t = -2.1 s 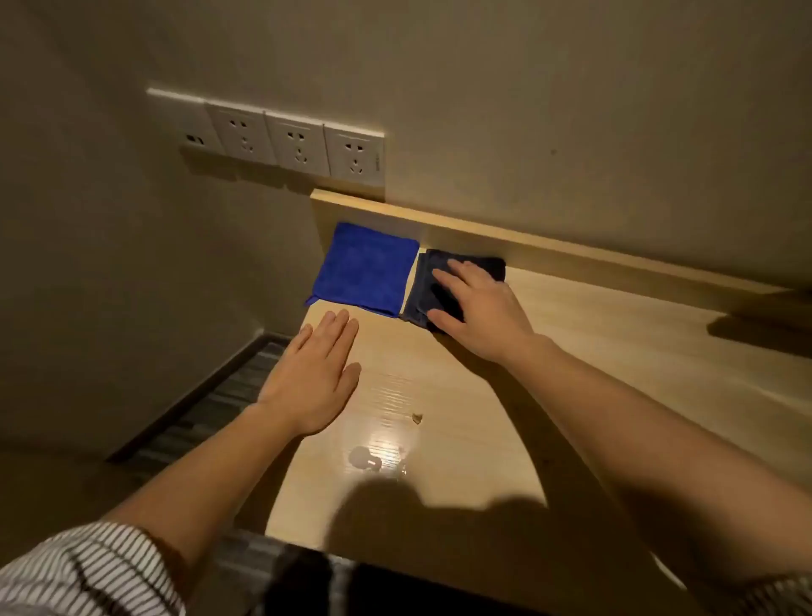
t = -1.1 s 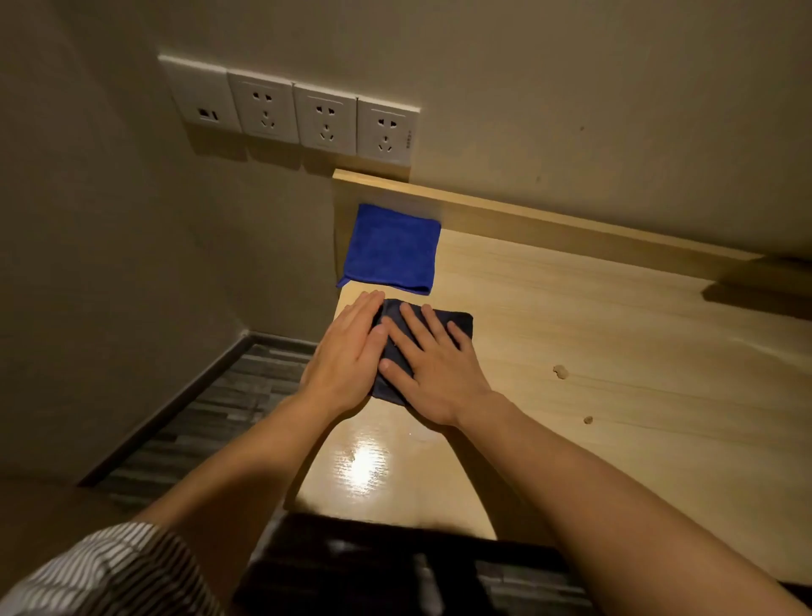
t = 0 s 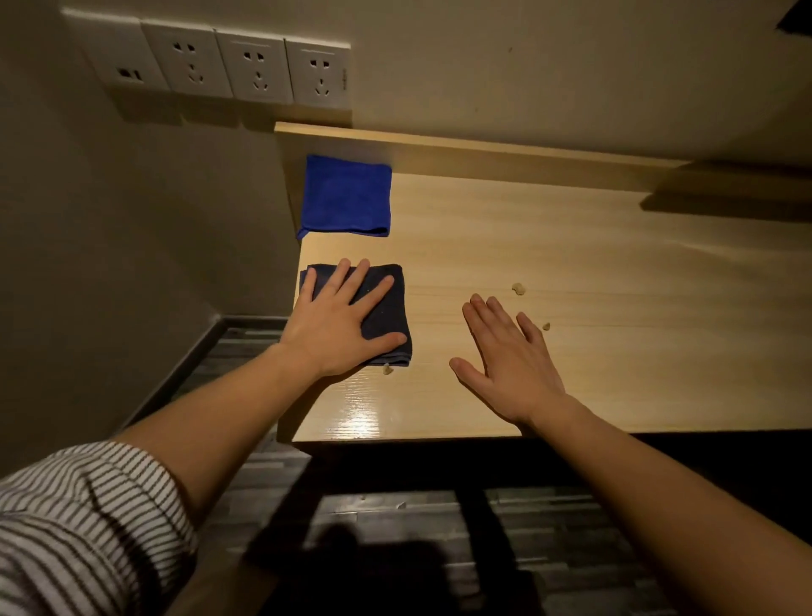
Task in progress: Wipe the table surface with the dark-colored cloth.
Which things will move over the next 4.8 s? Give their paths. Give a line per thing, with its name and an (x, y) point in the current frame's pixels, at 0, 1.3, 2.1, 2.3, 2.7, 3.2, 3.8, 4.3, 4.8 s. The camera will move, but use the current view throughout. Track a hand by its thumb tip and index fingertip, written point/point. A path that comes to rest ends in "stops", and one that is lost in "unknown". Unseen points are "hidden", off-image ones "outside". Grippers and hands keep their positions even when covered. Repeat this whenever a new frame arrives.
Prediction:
dark navy cloth: (358, 315) (394, 359) (462, 199) (440, 205) (426, 202) (436, 235) (424, 364) (451, 419) (489, 180)
left hand: (402, 331)/(388, 271) (386, 327)/(408, 319) (454, 229)/(435, 191) (378, 273)/(349, 243) (375, 278)/(345, 246) (373, 279)/(346, 248) (379, 281)/(356, 255) (435, 272)/(423, 240) (445, 277)/(419, 243)
right hand: (455, 355)/(471, 302) (468, 347)/(472, 301) (497, 209)/(489, 179) (440, 198)/(426, 188) (421, 208)/(399, 180) (427, 253)/(407, 221) (414, 381)/(396, 338) (452, 399)/(441, 411) (495, 182)/(482, 172)

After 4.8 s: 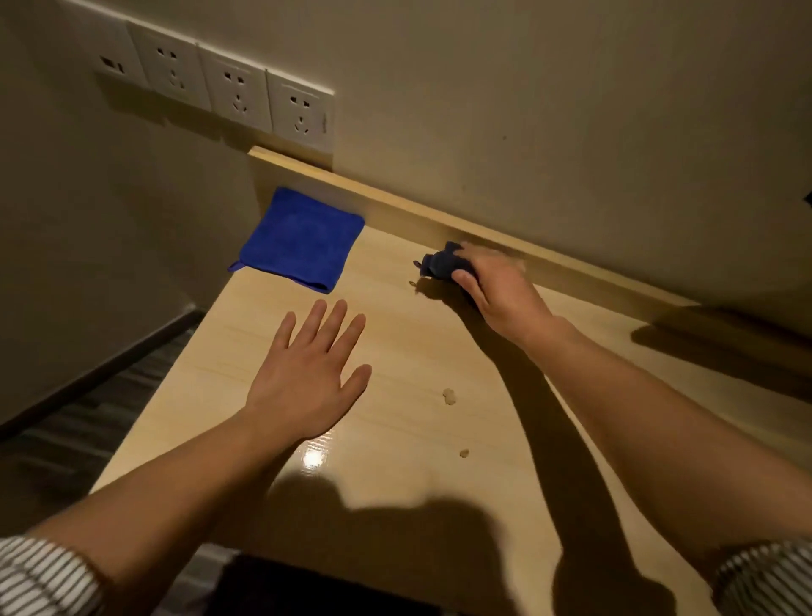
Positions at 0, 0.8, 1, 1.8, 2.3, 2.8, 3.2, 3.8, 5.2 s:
dark navy cloth: (454, 265) (446, 324) (441, 372) (348, 589) (528, 349) (501, 299) (499, 322) (482, 506) (548, 316)
left hand: (366, 360)/(358, 311) (367, 359)/(358, 310) (368, 360)/(358, 310) (402, 401)/(405, 350) (429, 404)/(416, 345) (428, 404)/(416, 348) (429, 404)/(416, 349) (429, 407)/(417, 349) (481, 423)/(466, 367)
right hand: (458, 270)/(452, 254) (434, 339)/(416, 309) (430, 387)/(413, 350) (365, 570)/(347, 544) (538, 343)/(522, 331) (498, 309)/(480, 281) (482, 339)/(468, 302) (465, 536)/(450, 476) (541, 330)/(522, 295)

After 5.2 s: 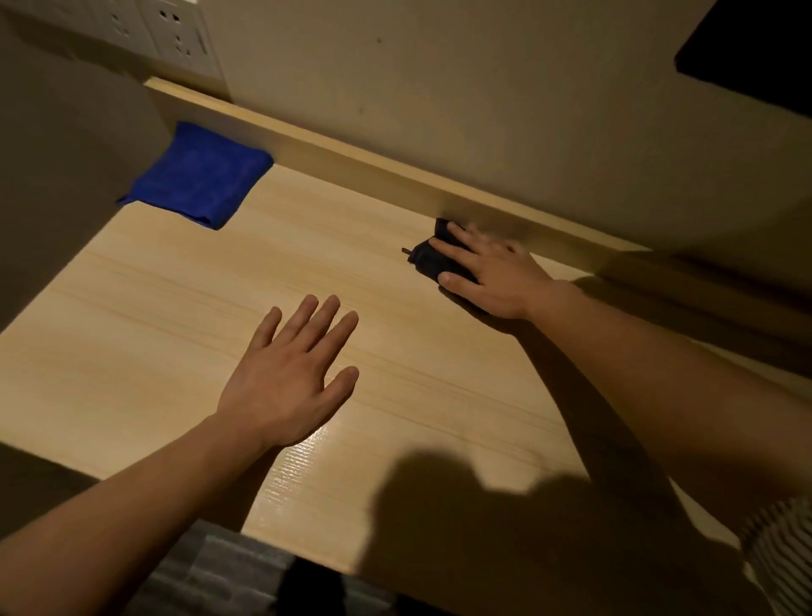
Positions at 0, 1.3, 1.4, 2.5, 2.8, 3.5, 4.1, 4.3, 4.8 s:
dark navy cloth: (457, 258) (372, 545) (367, 570) (525, 315) (515, 394) (460, 596) (589, 301) (581, 291) (567, 402)
left hand: (352, 364)/(350, 307) (378, 388)/(388, 330) (399, 389)/(408, 329) (416, 397)/(415, 334) (419, 396)/(416, 331) (457, 421)/(456, 343) (502, 417)/(494, 350) stops
right hand: (442, 271)/(434, 237) (352, 597)/(340, 541) (358, 612)/(345, 565) (504, 343)/(495, 297) (493, 431)/(482, 378) outside/(440, 586) (602, 313)/(590, 290) (572, 305)/(562, 275) (555, 433)/(540, 386)

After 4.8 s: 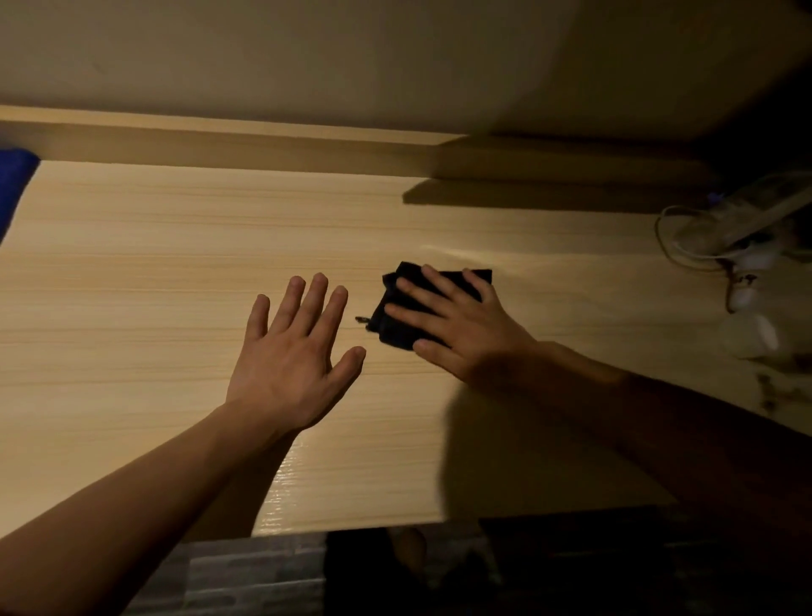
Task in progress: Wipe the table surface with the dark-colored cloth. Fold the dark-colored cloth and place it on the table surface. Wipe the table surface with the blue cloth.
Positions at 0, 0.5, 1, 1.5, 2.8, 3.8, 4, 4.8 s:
dark navy cloth: (429, 306) (426, 484) (163, 545) (33, 340) (85, 211) stops
bright blue cloth: (11, 184) (11, 184) (11, 184) (11, 184) (14, 216) outside outside (79, 302)
left hand: (358, 344)/(338, 284) (337, 363)/(326, 320) (103, 492)/(194, 487) outside/(1, 283) outside outside outside (29, 325)/(44, 270)
right hand: (415, 338)/(392, 300) (415, 537)/(380, 497) outside/(37, 586) (60, 260)/(59, 298) (34, 383)/(96, 316) (11, 369)/(82, 305) (18, 369)/(82, 311) (64, 405)/(109, 353)

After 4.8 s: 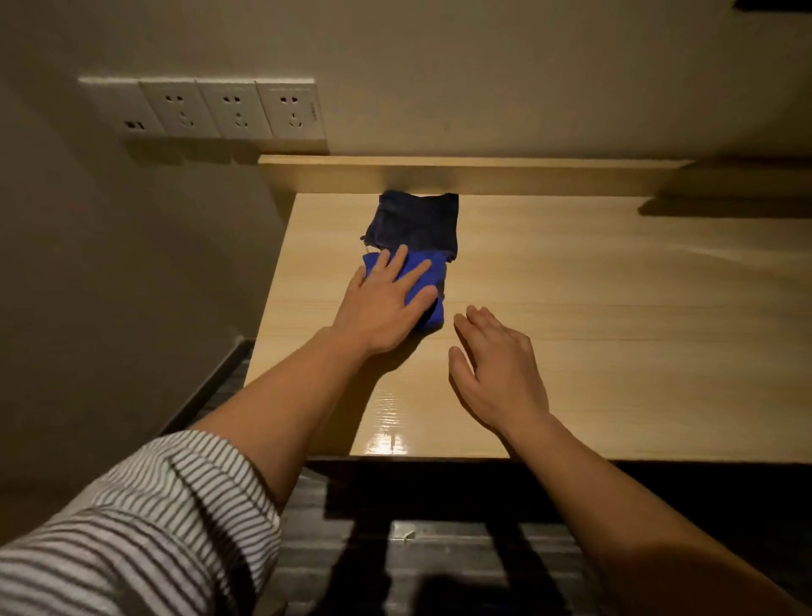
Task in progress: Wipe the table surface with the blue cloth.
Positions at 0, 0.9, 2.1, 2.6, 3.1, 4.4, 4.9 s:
bright blue cloth: (406, 290) (394, 291) (422, 413) (457, 284) (468, 354) (511, 227) (517, 256)
left hand: (434, 289)/(421, 257) (333, 326)/(319, 286) (381, 329)/(362, 291) (385, 331)/(364, 293) (386, 331)/(363, 293) (448, 326)/(416, 290) (449, 326)/(415, 290)
right hand: (456, 348)/(460, 318) (364, 310)/(358, 263) (423, 375)/(430, 422) (432, 308)/(415, 276) (439, 378)/(421, 338) (496, 218)/(488, 218) (493, 268)/(479, 237)

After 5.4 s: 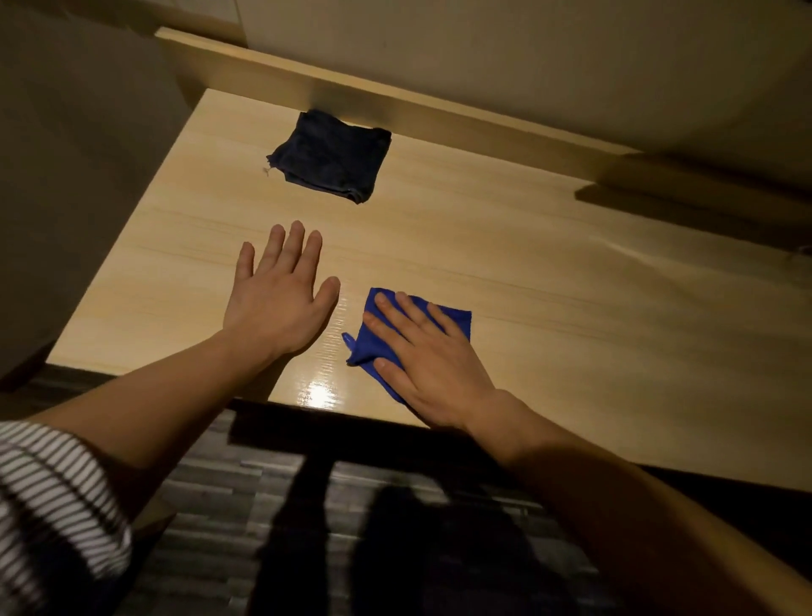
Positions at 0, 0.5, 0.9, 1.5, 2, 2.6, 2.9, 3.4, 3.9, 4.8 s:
bright blue cloth: (409, 340) (451, 373) (491, 182) (487, 209) (483, 320) (482, 423) (561, 326) (540, 209) (547, 230) (541, 400)
left hand: (331, 272)/(311, 229) (411, 266)/(395, 220) (417, 275)/(392, 229) (417, 275)/(391, 230) (412, 273)/(393, 232) (455, 285)/(446, 224) (485, 296)/(469, 246) (489, 299)/(468, 251) stops
right hand: (379, 356)/(371, 310) (450, 340)/(434, 366) (482, 160)/(473, 173) (461, 232)/(449, 193) (455, 337)/(442, 294) (481, 408)/(460, 405) (575, 298)/(542, 301) (537, 202)/(525, 189) (528, 249)/(517, 208) (522, 421)/(504, 372)

